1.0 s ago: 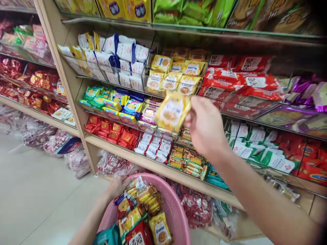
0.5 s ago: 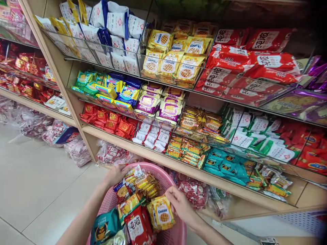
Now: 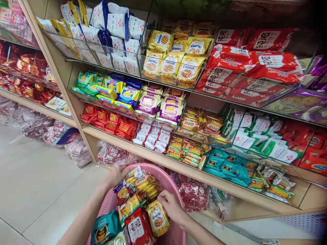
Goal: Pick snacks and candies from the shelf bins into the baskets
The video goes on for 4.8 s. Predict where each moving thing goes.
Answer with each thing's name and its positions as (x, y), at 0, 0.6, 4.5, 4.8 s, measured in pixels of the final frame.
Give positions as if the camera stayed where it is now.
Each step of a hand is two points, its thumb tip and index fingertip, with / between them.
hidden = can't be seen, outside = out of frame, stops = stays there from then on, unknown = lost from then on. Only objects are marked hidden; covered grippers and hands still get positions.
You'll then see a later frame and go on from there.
pink plastic basket: (139, 210) (139, 210) (142, 174) (142, 199)
yellow cookie packet: (157, 218) (157, 217) hidden (143, 226)
yellow cookie packet: (160, 41) (160, 41) (162, 7) (179, 134)
right hand: (158, 196)/(159, 201) (162, 195)/(161, 190) (157, 9)/(164, 14) (176, 140)/(179, 133)

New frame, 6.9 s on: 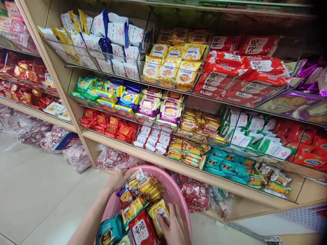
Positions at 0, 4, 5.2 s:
pink plastic basket: (143, 210) (147, 176) (140, 214)
yellow cookie packet: (193, 52) (187, 32) (162, 219)
right hand: (161, 213)/(165, 207) (211, 7)/(204, 24) (160, 204)/(160, 207)

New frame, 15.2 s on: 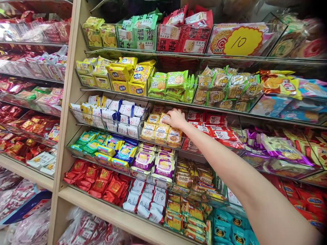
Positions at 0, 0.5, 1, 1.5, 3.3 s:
yellow cookie packet: hidden (165, 117) (167, 114) (166, 242) outside
right hand: (162, 121)/(166, 117) (163, 120)/(167, 114) (162, 118)/(167, 107) outside/(165, 239) outside

